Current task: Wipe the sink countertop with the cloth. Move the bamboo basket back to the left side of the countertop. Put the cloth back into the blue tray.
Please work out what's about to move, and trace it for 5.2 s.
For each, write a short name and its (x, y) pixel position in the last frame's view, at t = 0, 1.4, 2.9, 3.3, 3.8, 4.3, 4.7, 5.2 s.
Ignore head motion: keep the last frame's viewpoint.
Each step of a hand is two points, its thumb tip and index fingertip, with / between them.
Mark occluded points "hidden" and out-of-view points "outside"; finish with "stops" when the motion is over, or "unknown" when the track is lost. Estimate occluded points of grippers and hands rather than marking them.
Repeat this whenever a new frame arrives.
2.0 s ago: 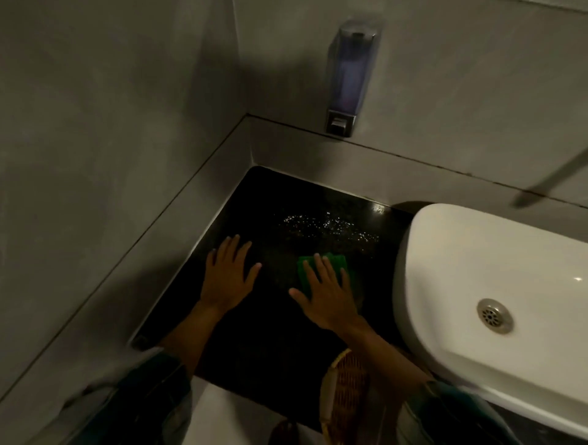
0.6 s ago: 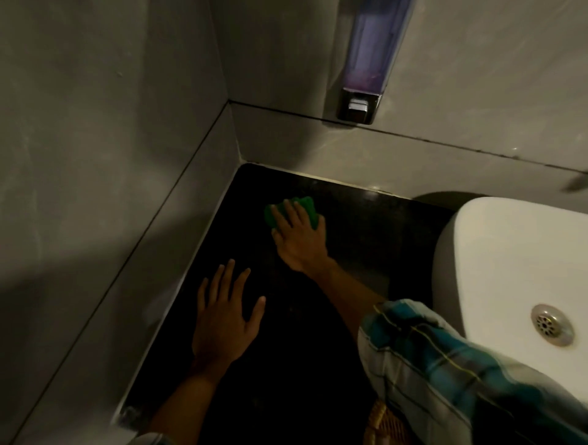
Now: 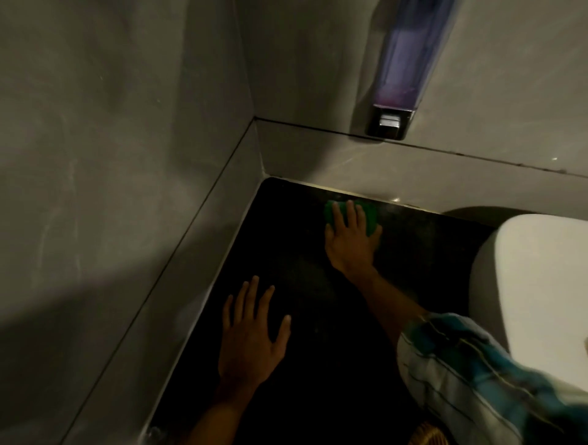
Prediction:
round bamboo basket with toiletries: (429, 437) (429, 437) outside (387, 432) (340, 387) (340, 387) (340, 387) hidden
green cloth: (351, 218) (297, 359) (358, 262) (358, 262) (358, 262) (365, 251) outside outside
left hand: (286, 315)/(271, 288) (224, 407)/(212, 378) outside (324, 408)/(304, 427) (314, 272)/(301, 265) (357, 255)/(349, 253) outside/(555, 306) outside
right hand: (322, 227)/(329, 205) (295, 401)/(285, 361) outside outside (396, 320)/(398, 322) (372, 280)/(372, 268) outside outside

